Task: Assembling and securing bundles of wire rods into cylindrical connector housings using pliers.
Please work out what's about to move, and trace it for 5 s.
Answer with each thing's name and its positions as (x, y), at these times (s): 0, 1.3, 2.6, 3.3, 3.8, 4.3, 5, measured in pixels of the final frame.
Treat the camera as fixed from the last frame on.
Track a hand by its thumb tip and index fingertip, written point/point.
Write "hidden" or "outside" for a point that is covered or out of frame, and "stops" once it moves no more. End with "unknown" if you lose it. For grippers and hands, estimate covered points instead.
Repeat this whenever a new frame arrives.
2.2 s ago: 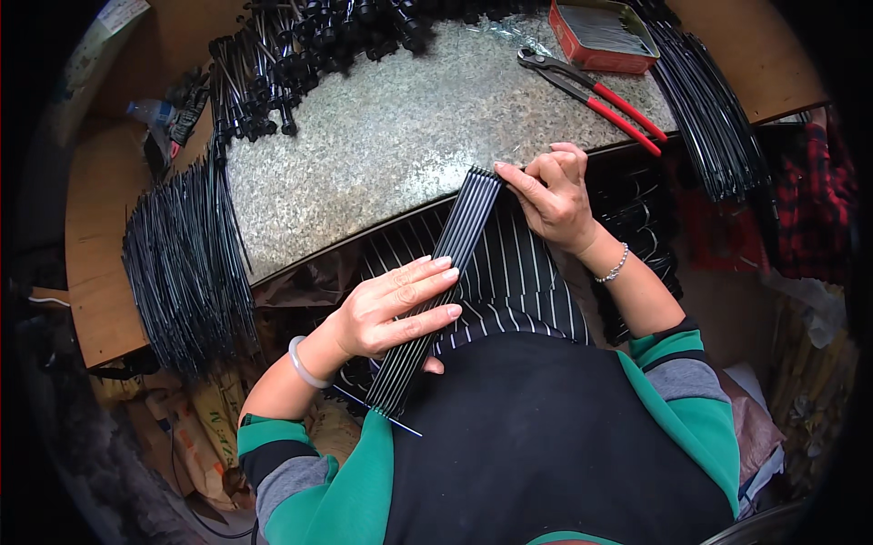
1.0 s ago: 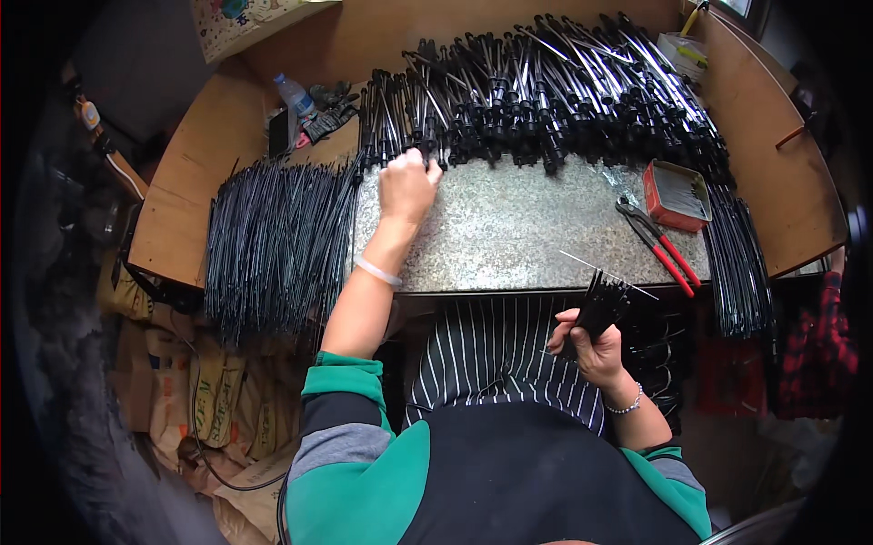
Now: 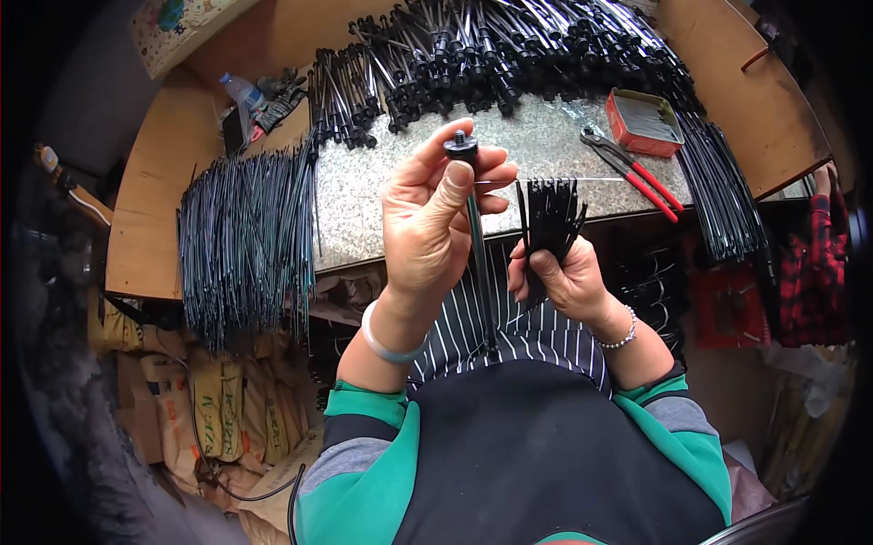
bundle of black umbrella ribs threaded on wire: (548, 236) (527, 207) (547, 201) (564, 204) (567, 199) (571, 204) (578, 212)
umbrella shaft with black cylindrical connectors: (475, 229) (497, 226) (540, 198) (558, 195) (566, 188) (564, 195) (579, 198)
left hand: (453, 167)/(462, 119) (483, 169)/(472, 127) (505, 152)/(532, 133) (543, 161)/(539, 137) (563, 157)/(567, 138) (559, 170)/(549, 143) (554, 170)/(574, 152)
right hand: (537, 256)/(512, 257) (525, 225)/(503, 238) (542, 210)/(527, 197) (568, 204)/(550, 182) (563, 199)/(557, 191) (578, 204)/(583, 188) (585, 207)/(579, 202)

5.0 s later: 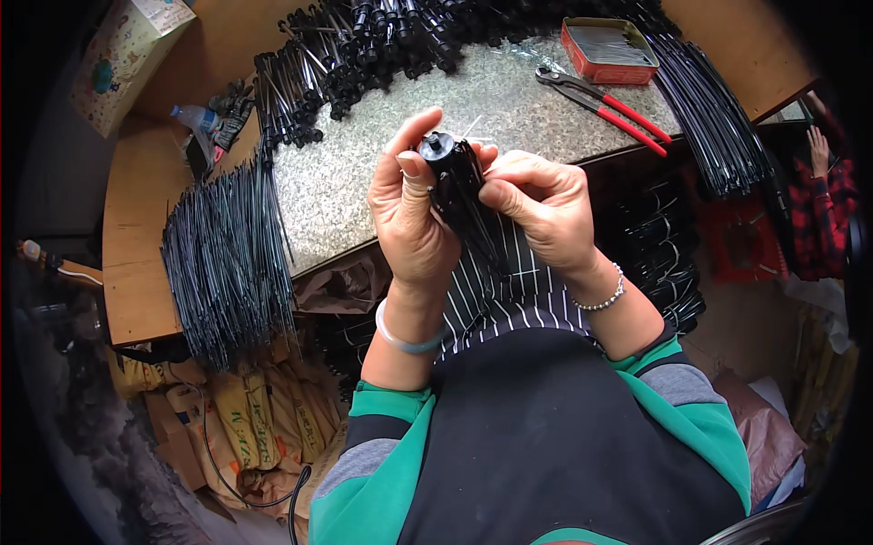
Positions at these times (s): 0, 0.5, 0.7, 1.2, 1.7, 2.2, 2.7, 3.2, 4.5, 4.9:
bundle of black umbrella ribs threaded on wire: (464, 204) (431, 211) (417, 227) (469, 260) (373, 253) (380, 238) (373, 238) (387, 238) (398, 250) (408, 248)
umbrella shaft with black cylindrical connectors: (454, 188) (422, 197) (412, 214) (468, 253) (369, 239) (376, 226) (370, 226) (384, 225) (395, 238) (405, 236)
red-handled pliers: (602, 105) (602, 105) (602, 105) (602, 105) (586, 102) (526, 222) (518, 229) (520, 230) (521, 261) (531, 242)
left hand: (395, 164)/(439, 120) (337, 176)/(419, 114) (452, 207)/(440, 145) (507, 226)/(494, 194) (398, 209)/(402, 189) (402, 200)/(401, 185) (397, 199)/(400, 187) (413, 205)/(413, 189) (439, 222)/(441, 199) (447, 215)/(445, 193)
right hand: (483, 191)/(476, 184) (465, 223)/(456, 216) (444, 256)/(455, 220) (500, 246)/(511, 258) (586, 130)/(602, 121) (547, 282)/(555, 261) (541, 292)/(550, 266) (541, 284)/(547, 261) (549, 336)/(522, 272) (558, 281)/(536, 249)

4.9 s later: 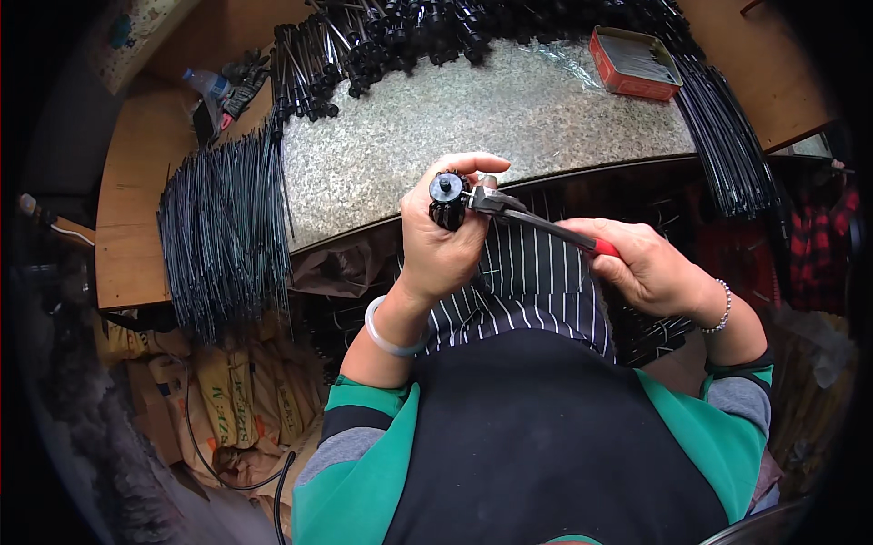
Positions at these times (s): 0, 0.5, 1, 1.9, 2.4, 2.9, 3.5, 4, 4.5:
bundle of black umbrella ribs threaded on wire: (447, 214) (390, 227) (552, 56) outside outside outside outside outside outside
umbrella shaft with black cylindrical connectors: (446, 200) (379, 217) (626, 1) outside outside outside outside outside outside
red-handled pliers: (557, 230) (590, 119) (634, 100) stops
left hand: (494, 184)/(492, 163) (352, 136)/(378, 85) (483, 145)/(521, 154) unknown
right hand: (593, 266)/(573, 232) (609, 152)/(618, 123) (539, 27)/(498, 4) outside outside outside (560, 1)/outside (542, 17)/outside (556, 3)/outside

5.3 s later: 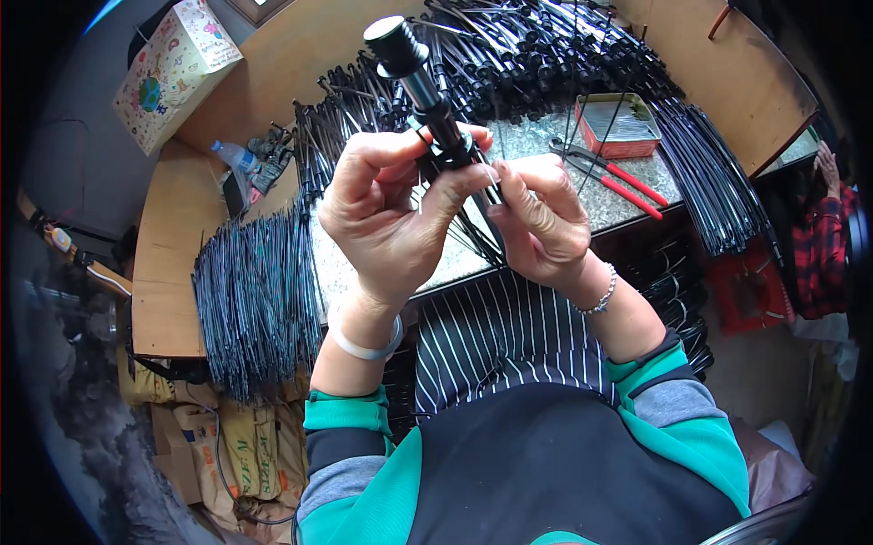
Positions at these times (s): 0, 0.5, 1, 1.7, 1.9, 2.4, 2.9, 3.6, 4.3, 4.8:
bundle of black umbrella ribs threaded on wire: (480, 218) (490, 237) (495, 235) (515, 227) (490, 247) (488, 250) (488, 238) (478, 221) (469, 221) (449, 272)
umbrella shaft with black cylindrical connectors: (454, 147) (465, 145) (469, 142) (504, 147) (469, 164) (471, 160) (458, 159) (458, 154) (451, 168) (398, 228)
left hand: (474, 171)/(428, 131) (485, 169)/(446, 135) (495, 163)/(460, 134) (448, 250)/(210, 141) (467, 207)/(374, 81) (467, 212)/(476, 145) (478, 203)/(470, 139) (474, 197)/(451, 94) (495, 189)/(476, 121) (441, 249)/(374, 173)
right hand: (486, 208)/(485, 167) (496, 213)/(504, 162) (502, 214)/(515, 163) (522, 212)/(502, 156) (498, 223)/(467, 181) (494, 228)/(462, 199) (500, 228)/(487, 197) (483, 218)/(488, 200) (491, 223)/(515, 162) (481, 309)/(491, 258)

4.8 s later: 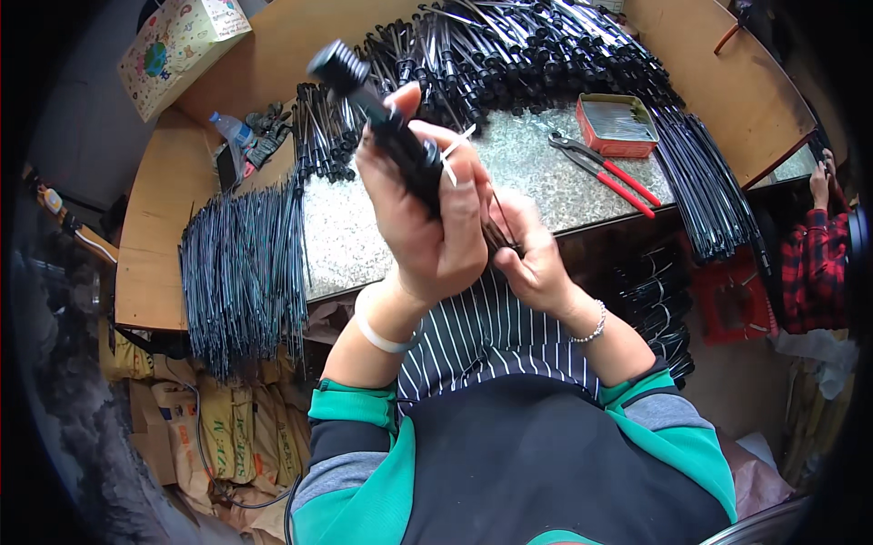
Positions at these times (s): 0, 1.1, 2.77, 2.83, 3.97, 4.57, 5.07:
bundle of black umbrella ribs threaded on wire: (464, 211) (429, 271) (414, 282) (415, 282) (496, 274) hidden hidden
umbrella shaft with black cylindrical connectors: (416, 163) (415, 245) (405, 256) (406, 254) (564, 311) hidden hidden
red-handled pliers: (603, 169) (568, 178) (503, 293) (497, 291) (577, 185) stops
left hand: (470, 166)/(408, 95) (448, 237)/(452, 217) (436, 257)/(447, 239) (439, 257)/(449, 239) (563, 305)/(601, 280) (299, 250)/(285, 238) (254, 260)/(243, 265)
right hand: (488, 260)/(498, 213) (581, 214)/(583, 202) (505, 331)/(491, 283) (503, 320)/(484, 270) (557, 226)/(521, 246) (712, 204)/(716, 173) (538, 243)/(542, 209)

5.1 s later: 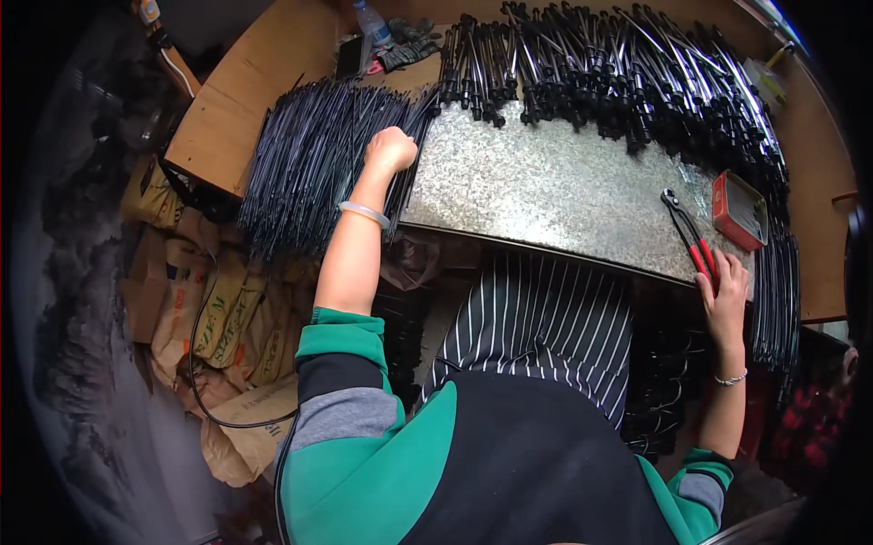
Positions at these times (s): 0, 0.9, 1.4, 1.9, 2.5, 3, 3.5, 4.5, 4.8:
bundle of loose black umbrella ribs: hidden (720, 127) (651, 216) (628, 270) (692, 236) (698, 223) (692, 209) (669, 205) (672, 179)
left hand: (411, 140)/(389, 139) (689, 166)/(688, 122) (613, 319)/(611, 340) (606, 339)/(598, 369) (662, 342)/(668, 285) (693, 158)/(684, 88) (695, 147)/(682, 100) (451, 133)/(426, 118) (391, 151)/(389, 151)
right hand: (709, 274)/(723, 250) (669, 106)/(686, 61) (661, 172)/(668, 168) (672, 295)/(672, 289) (697, 351)/(674, 333) (700, 357)/(684, 317) unknown

